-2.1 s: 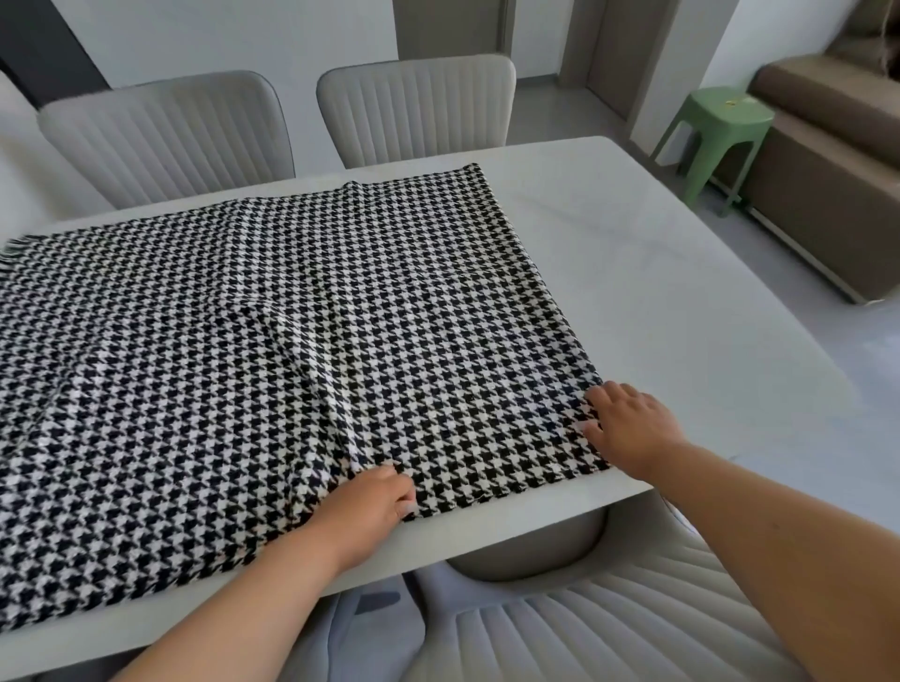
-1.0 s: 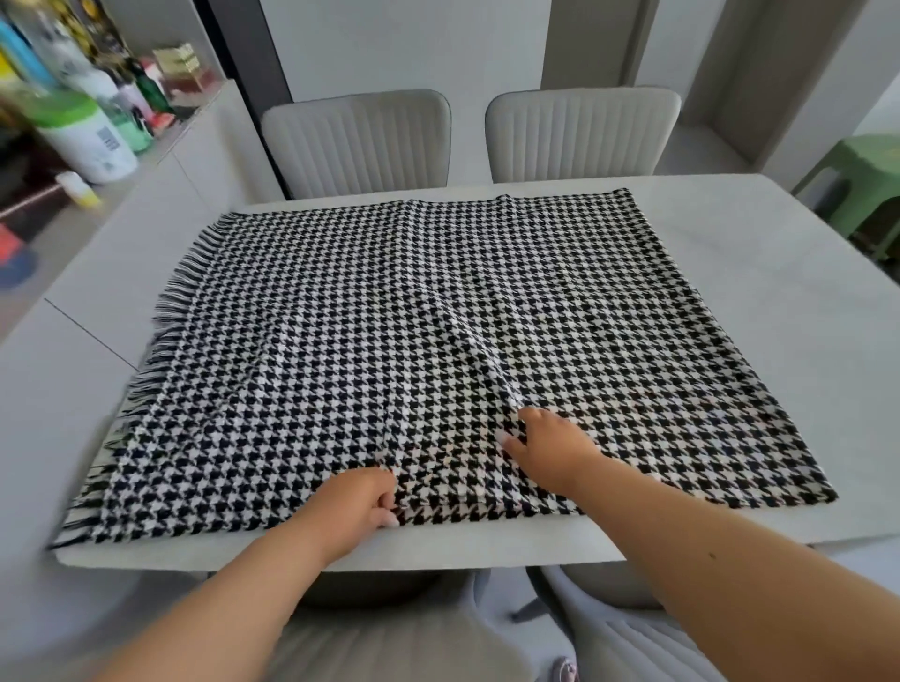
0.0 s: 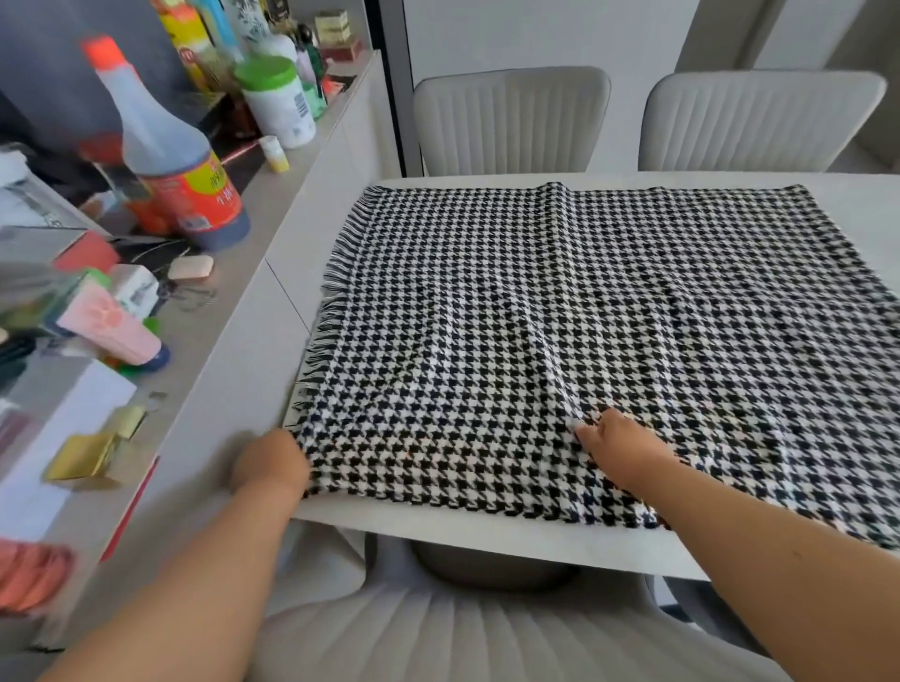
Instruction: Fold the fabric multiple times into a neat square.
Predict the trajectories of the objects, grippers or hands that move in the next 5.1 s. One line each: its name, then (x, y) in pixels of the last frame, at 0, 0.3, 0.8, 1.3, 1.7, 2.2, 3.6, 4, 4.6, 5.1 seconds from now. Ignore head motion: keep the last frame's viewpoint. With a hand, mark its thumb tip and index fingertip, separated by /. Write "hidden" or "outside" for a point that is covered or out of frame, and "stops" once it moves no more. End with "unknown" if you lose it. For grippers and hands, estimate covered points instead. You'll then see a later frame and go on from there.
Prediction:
left hand: (275, 462)/(283, 462) (376, 433)/(377, 394) (463, 413)/(445, 403) (802, 460)/(760, 479) outside outside outside outside outside outside
right hand: (576, 419)/(600, 432) (549, 420)/(565, 400) (604, 421)/(617, 425) (899, 418)/(890, 444) outside outside outside outside outside outside/(861, 274)

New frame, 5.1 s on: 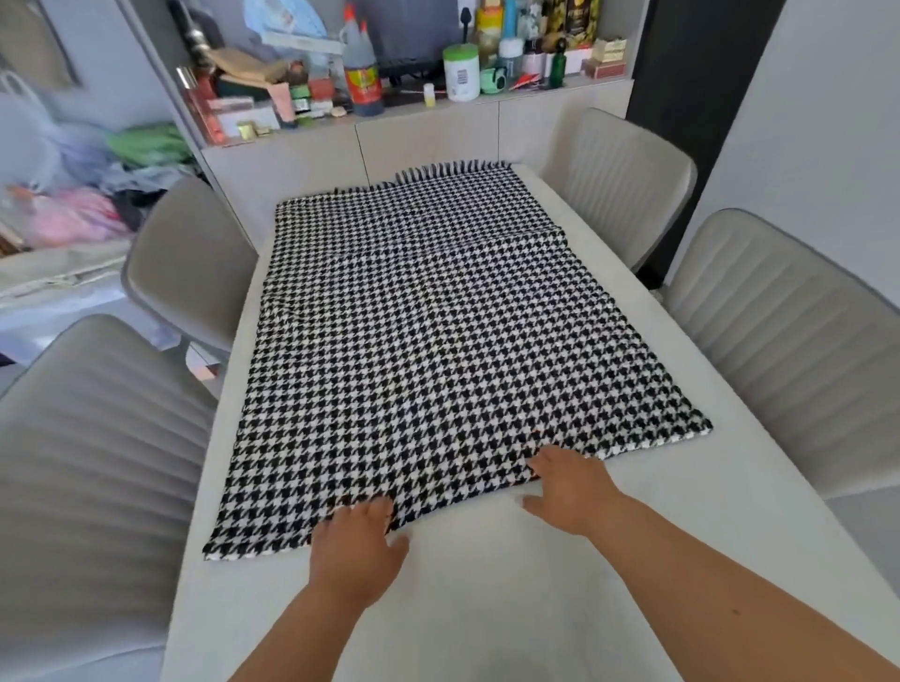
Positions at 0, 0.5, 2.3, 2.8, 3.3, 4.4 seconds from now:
black and white houndstooth scarf: (429, 302) (429, 311) hidden (461, 428) (448, 395) (426, 314)
left hand: (406, 526)/(389, 515) (410, 518)/(394, 485) unknown
right hand: (518, 487)/(532, 462) (532, 470)/(537, 443) unknown

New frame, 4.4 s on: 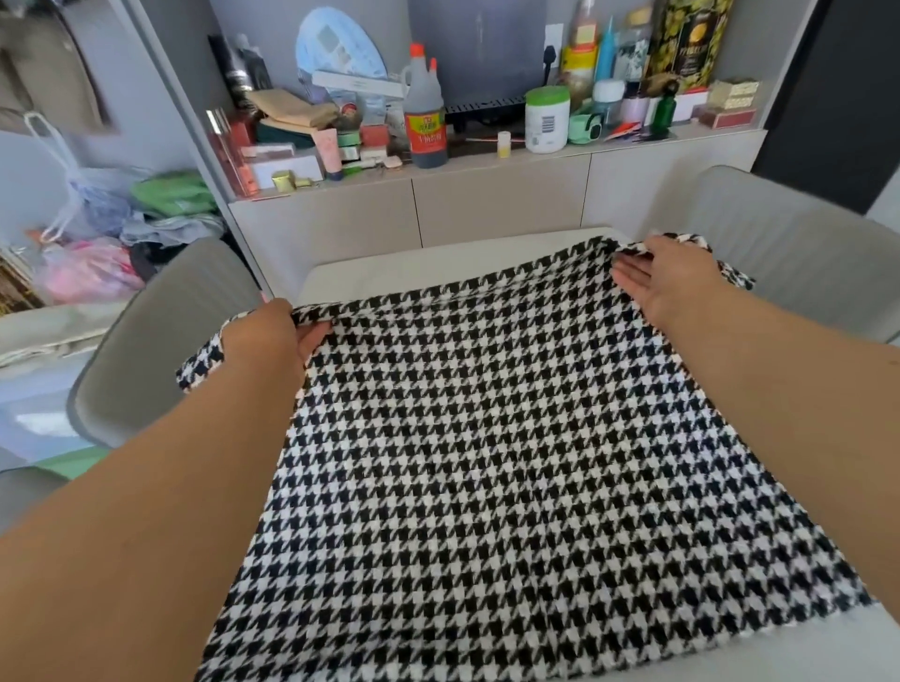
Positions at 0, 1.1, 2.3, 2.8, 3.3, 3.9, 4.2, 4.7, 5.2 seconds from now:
black and white houndstooth scarf: (499, 450) (522, 569) (522, 569) (522, 569) (530, 642) outside hidden hidden hidden
left hand: (292, 309)/(299, 305) (433, 392)/(419, 367) (495, 677)/(457, 595) outside outside outside outside outside outside
right hand: (641, 240)/(642, 242) (535, 365)/(550, 340) (610, 656)/(629, 568) outside outside outside outside outside outside

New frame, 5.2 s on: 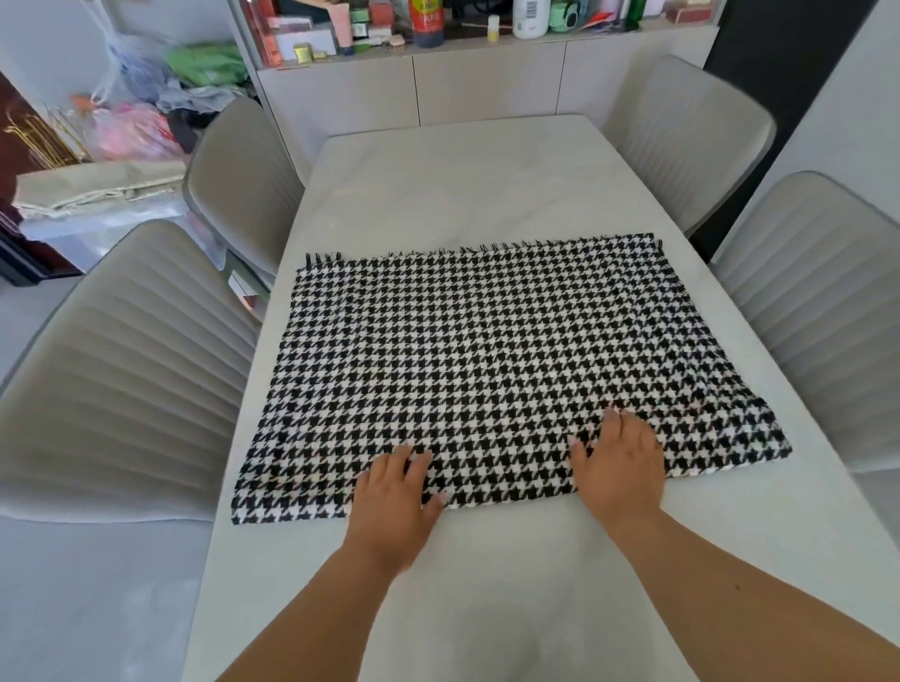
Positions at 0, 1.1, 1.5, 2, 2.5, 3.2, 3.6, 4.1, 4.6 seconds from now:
black and white houndstooth scarf: (499, 359) (499, 359) (555, 369) (593, 350) (563, 362) (573, 353) (561, 361) (548, 376) (432, 405)
left hand: (444, 489)/(426, 449) (585, 504)/(591, 474) (634, 481)/(635, 465) (765, 516)/(707, 417) (674, 363)/(621, 402) (717, 328)/(692, 350) (703, 345)/(651, 361) (639, 351)/(584, 371) (369, 389)/(402, 404)
right hand: (578, 437)/(615, 413) (721, 448)/(749, 442) (731, 437)/(782, 425) (704, 424)/(701, 434) (703, 359)/(702, 389) (705, 361)/(703, 391) (704, 342)/(704, 366) (679, 332)/(664, 334) (488, 232)/(499, 199)

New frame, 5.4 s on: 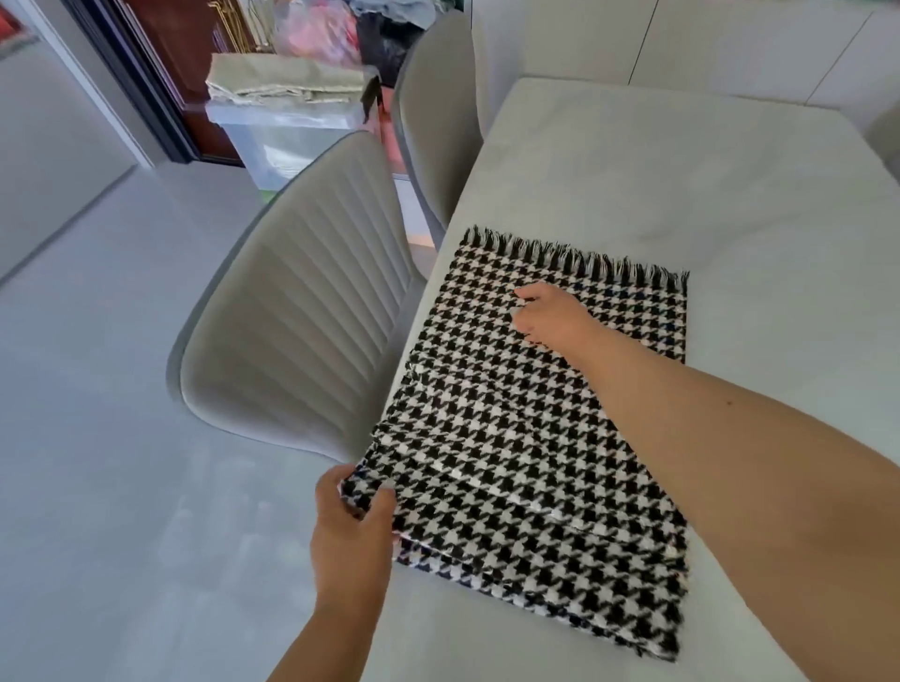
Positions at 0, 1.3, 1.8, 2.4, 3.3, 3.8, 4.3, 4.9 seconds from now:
black and white houndstooth scarf: (541, 415) (534, 415) (554, 415) (554, 415) (554, 415) (554, 415) (569, 427) (622, 408)
left hand: (384, 482)/(360, 465) (370, 518)/(336, 499) (590, 579)/(593, 544) (468, 526)/(433, 469) (543, 374)/(534, 327) (472, 414)/(468, 377) (446, 514)/(442, 440) (450, 431)/(473, 433)
right hand: (512, 316)/(517, 294) (635, 681)/(649, 629) (629, 497)/(644, 462) (593, 490)/(607, 431) (614, 378)/(639, 342) (648, 444)/(665, 401) (666, 565)/(705, 492) (820, 502)/(795, 488)

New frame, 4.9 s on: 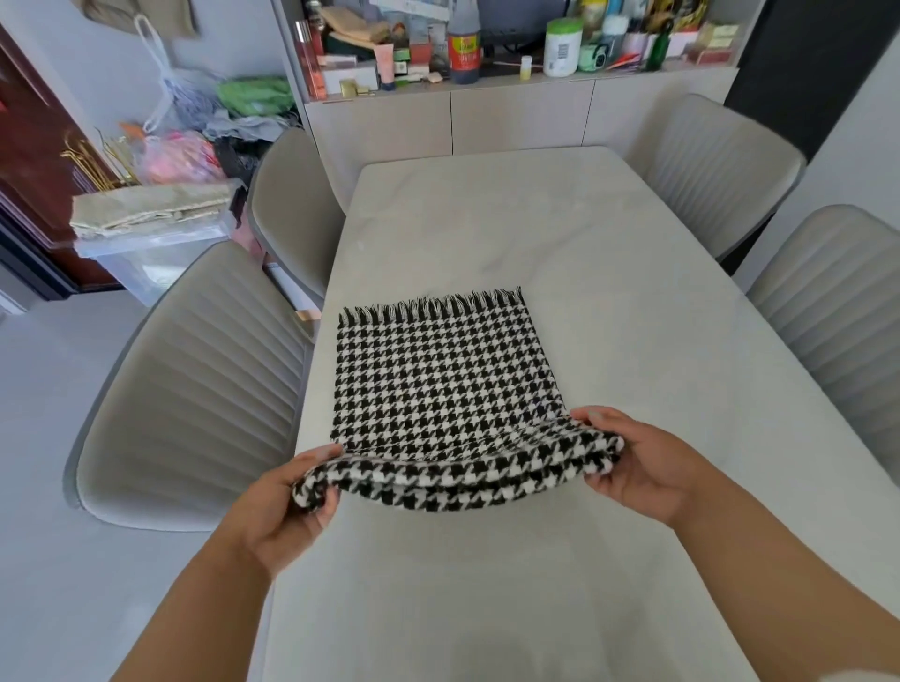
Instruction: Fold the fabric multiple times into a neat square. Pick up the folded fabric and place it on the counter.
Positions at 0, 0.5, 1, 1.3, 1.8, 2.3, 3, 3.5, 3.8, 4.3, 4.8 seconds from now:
black and white houndstooth scarf: (447, 401) (443, 351) (439, 341) (436, 343) (436, 343) (436, 343) (452, 406) (505, 439) (596, 426) outside outside
left hand: (331, 461)/(344, 455) (321, 329)/(339, 325) (337, 294)/(345, 309) (426, 317)/(418, 295) (405, 327)/(388, 306) (378, 331)/(355, 313) (372, 397)/(350, 427) (411, 386)/(396, 402) (488, 351)/(481, 372) (890, 379)/(831, 402) outside
right hand: (583, 423)/(572, 420) (557, 273)/(543, 291) (519, 259)/(524, 281) (473, 302)/(479, 279) (478, 320)/(487, 297) (490, 321)/(507, 294) (524, 388)/(552, 361) (605, 407)/(613, 376) (735, 402)/(753, 364) outside outside

